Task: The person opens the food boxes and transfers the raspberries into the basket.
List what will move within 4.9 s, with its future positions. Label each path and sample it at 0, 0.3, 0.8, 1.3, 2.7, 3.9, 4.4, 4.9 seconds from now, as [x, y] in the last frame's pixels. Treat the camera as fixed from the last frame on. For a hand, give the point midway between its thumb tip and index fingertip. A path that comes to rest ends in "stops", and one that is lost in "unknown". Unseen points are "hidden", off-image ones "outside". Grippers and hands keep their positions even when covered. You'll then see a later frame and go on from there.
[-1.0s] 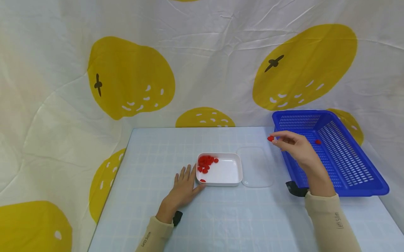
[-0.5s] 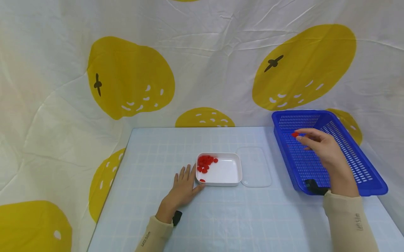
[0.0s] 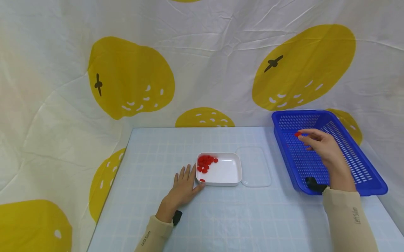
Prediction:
red raspberry: [298, 134] [294, 137] [287, 141] stops
red raspberry: [202, 181] [202, 181] [202, 181] [202, 181] [202, 181] [203, 179] [205, 175] [210, 168]
right hand: [301, 135] [300, 133] [284, 129] [250, 139] [202, 177] [202, 180] [205, 176] [210, 169]

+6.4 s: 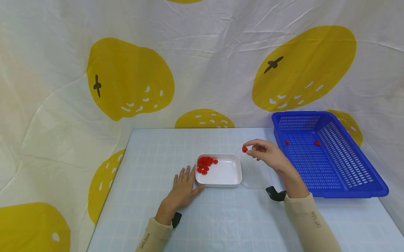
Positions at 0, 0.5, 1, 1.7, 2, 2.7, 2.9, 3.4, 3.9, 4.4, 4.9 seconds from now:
red raspberry: [244, 149] [264, 138] [287, 129] [294, 137] [299, 153] stops
right hand: [246, 150] [267, 138] [290, 130] [299, 132] [298, 131] [268, 131] [256, 135] [231, 146] [214, 157] [206, 166] [204, 171]

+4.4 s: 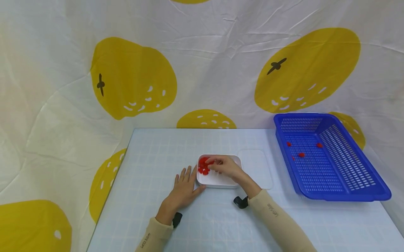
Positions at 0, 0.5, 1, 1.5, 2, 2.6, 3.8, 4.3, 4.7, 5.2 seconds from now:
red raspberry: [205, 172] [205, 172] [205, 173] [205, 173] [205, 171] [209, 165] [232, 155] [250, 147] [271, 139] [296, 137]
right hand: [207, 166] [205, 171] [204, 174] [204, 174] [205, 172] [210, 165] [233, 155] [252, 147] [274, 139] [299, 138]

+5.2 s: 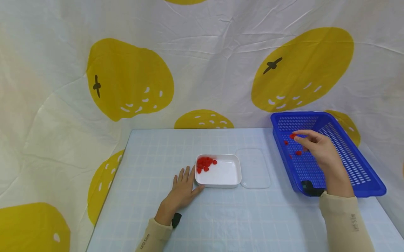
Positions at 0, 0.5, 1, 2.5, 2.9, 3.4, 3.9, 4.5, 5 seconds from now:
red raspberry: [293, 136] [296, 139] hidden [287, 147] stops
right hand: [296, 136] [298, 140] [297, 139] [230, 147] [217, 156] [208, 164] [205, 169] stops

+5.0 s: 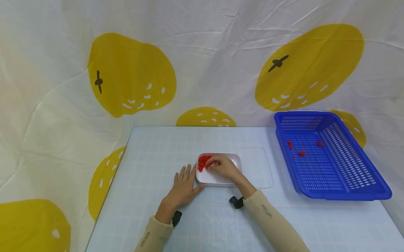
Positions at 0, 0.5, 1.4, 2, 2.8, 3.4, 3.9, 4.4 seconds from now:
red raspberry: [208, 167] [209, 163] [220, 157] [234, 152] [270, 135] [300, 136] [304, 137] hidden
right hand: [207, 167] [209, 163] [220, 158] [235, 152] [272, 135] [302, 135] [306, 137] [305, 137]

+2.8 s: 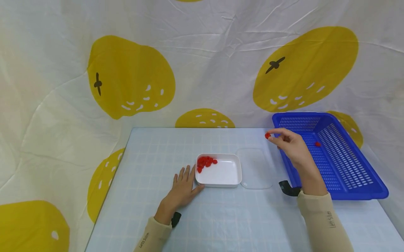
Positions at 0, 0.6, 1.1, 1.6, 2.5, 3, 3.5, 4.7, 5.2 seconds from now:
red raspberry: [268, 135] [297, 136] [301, 138] hidden hidden [295, 151] stops
right hand: [270, 135] [299, 135] [303, 137] [302, 137] [261, 136] [233, 144] [219, 153] [214, 162] [215, 164]

